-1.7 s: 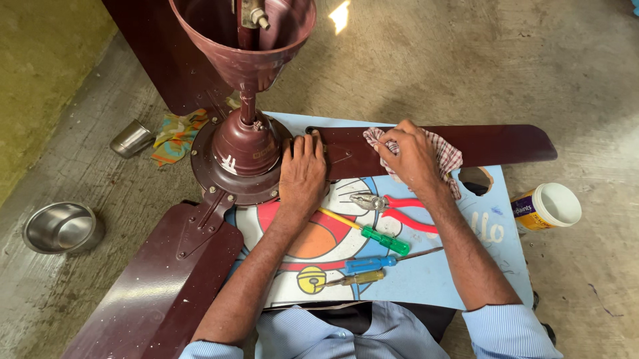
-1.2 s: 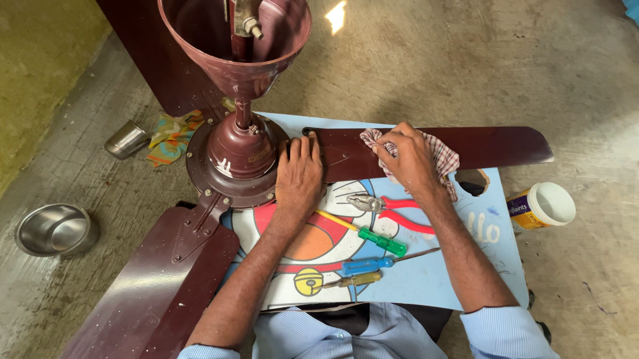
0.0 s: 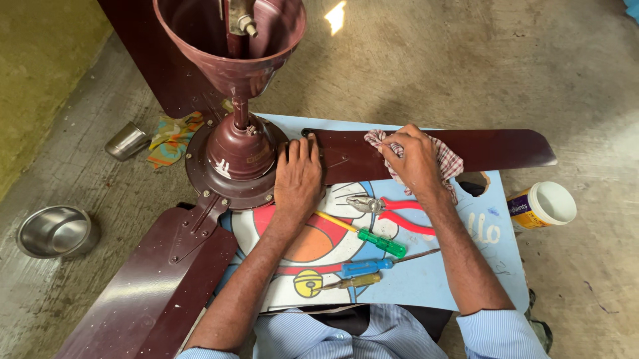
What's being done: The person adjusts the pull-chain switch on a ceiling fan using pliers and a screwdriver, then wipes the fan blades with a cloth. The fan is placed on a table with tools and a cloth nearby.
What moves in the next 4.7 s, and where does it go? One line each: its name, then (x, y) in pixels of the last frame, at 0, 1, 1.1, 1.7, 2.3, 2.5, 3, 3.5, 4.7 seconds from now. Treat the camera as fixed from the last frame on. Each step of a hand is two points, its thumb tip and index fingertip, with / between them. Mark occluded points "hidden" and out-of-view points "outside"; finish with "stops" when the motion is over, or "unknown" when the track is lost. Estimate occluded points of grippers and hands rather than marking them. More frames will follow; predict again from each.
red and white checkered cloth: (434, 160) (435, 160) (435, 160) (437, 160) (439, 160) (437, 160) (411, 167) (435, 159) (395, 150)
right hand: (381, 149)/(386, 143) (384, 158)/(385, 150) (385, 156)/(387, 149) (386, 158)/(388, 152) (386, 161)/(387, 153) (386, 159)/(387, 152) (358, 178)/(357, 170) (391, 149)/(384, 139) (331, 131)/(333, 124)

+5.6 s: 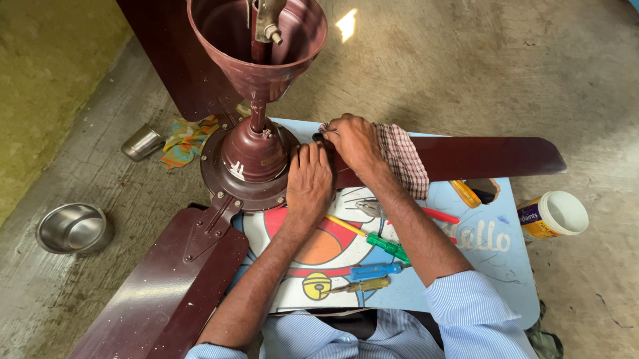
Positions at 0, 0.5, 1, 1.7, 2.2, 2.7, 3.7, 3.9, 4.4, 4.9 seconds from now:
red and white checkered cloth: (394, 156) (394, 155) (393, 155) (393, 155) (390, 153) (402, 151) (445, 153) (499, 157) (463, 164) (459, 162)
left hand: (323, 170)/(317, 151) (322, 170)/(318, 153) (322, 170)/(319, 154) (322, 169)/(318, 154) (323, 168)/(317, 151) (322, 166)/(319, 152) (326, 180)/(323, 138) (326, 185)/(323, 139) (324, 176)/(324, 139) (324, 182)/(323, 139)
right hand: (325, 134)/(330, 128) (325, 136)/(329, 129) (325, 133)/(330, 128) (327, 134)/(332, 130) (337, 143)/(330, 139) (370, 153)/(358, 143) (410, 155)/(405, 138) (462, 148)/(467, 133) (417, 163)/(419, 153) (408, 167)/(412, 157)

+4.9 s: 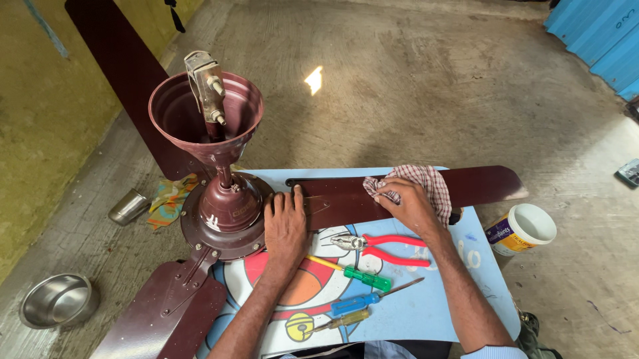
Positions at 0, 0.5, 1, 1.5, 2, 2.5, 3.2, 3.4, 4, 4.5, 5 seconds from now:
left hand: (301, 223)/(294, 184) (298, 220)/(294, 184) (298, 221)/(294, 187) (299, 219)/(294, 186) (298, 220)/(293, 186) (301, 228)/(293, 187) (355, 225)/(336, 174) (366, 234)/(347, 183) (370, 230)/(345, 180) stops

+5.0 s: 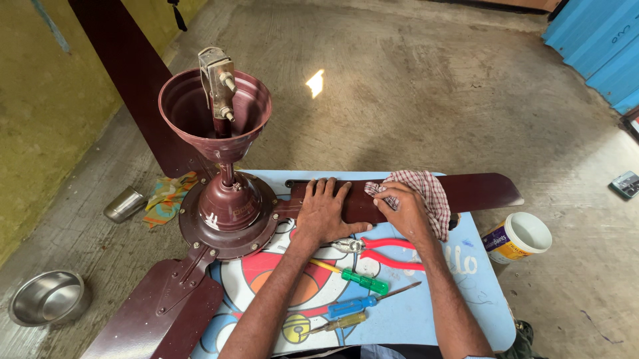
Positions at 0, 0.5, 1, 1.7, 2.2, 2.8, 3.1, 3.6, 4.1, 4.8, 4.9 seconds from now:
red and white checkered cloth: (419, 196) (412, 198) (411, 197) (412, 199) (411, 197) (410, 198) (409, 198) (423, 198) (385, 199) (413, 195) (413, 195)
left hand: (371, 233)/(346, 183) (371, 231)/(345, 183) (370, 232)/(345, 183) (370, 232)/(344, 182) (371, 230)/(345, 182) (368, 230)/(345, 182) (367, 230)/(345, 182) (369, 233)/(340, 182) (362, 229)/(336, 173) (369, 233)/(337, 182) (369, 234)/(337, 183)
right hand: (377, 202)/(378, 196) (364, 205)/(364, 200) (363, 204)/(363, 199) (363, 200)/(364, 195) (358, 193)/(361, 189) (355, 198)/(358, 195) (354, 198)/(358, 194) (385, 189)/(394, 175) (346, 211)/(337, 200) (382, 193)/(387, 197) (375, 194)/(388, 201)

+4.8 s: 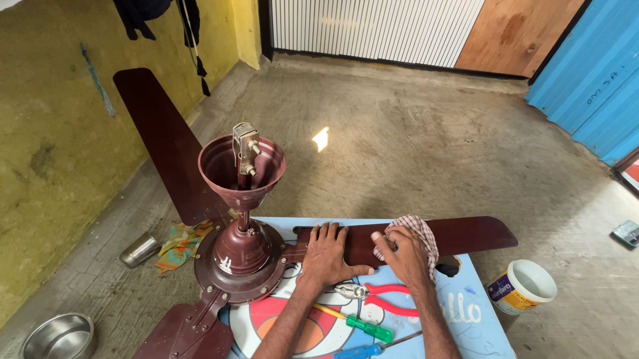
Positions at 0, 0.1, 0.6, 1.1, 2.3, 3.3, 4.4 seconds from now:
red and white checkered cloth: (413, 239) (414, 240) (414, 243) (361, 241) (338, 246) (400, 239) (371, 228)
left hand: (372, 277)/(342, 228) (373, 278)/(341, 228) (329, 239)/(308, 223) (307, 222)/(306, 220) (307, 218)/(304, 219) (320, 234)/(307, 235) (320, 234)/(306, 236)
right hand: (384, 238)/(389, 241) (378, 239)/(390, 246) (386, 239)/(392, 227) (324, 252)/(329, 229) (311, 265)/(305, 249) (371, 249)/(375, 234) (339, 238)/(342, 225)

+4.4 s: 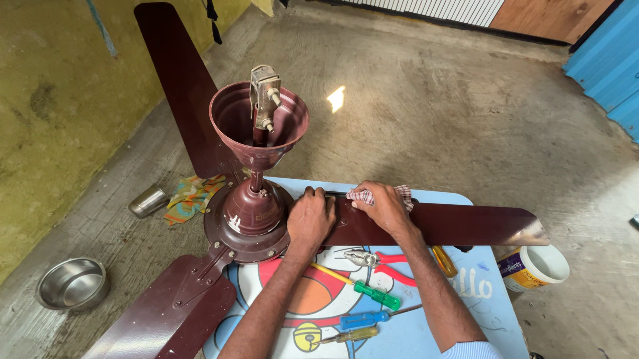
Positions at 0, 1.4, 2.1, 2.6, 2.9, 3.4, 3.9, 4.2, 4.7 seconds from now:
red and white checkered cloth: (387, 197) (384, 197) (383, 197) (356, 199) (430, 196) (385, 208) (429, 211) (491, 218) (375, 209)
left hand: (333, 200)/(319, 201) (332, 200)/(319, 200) (332, 200)/(319, 201) (323, 207)/(314, 183) (317, 206)/(313, 181) (326, 198)/(318, 184) (334, 195)/(323, 200) stops
right hand: (353, 205)/(357, 192) (345, 199)/(352, 188) (347, 197)/(353, 190) (330, 211)/(333, 211) (429, 211)/(423, 201) (362, 220)/(353, 202) (423, 223)/(409, 204) (477, 218)/(472, 207) (342, 234)/(344, 217)

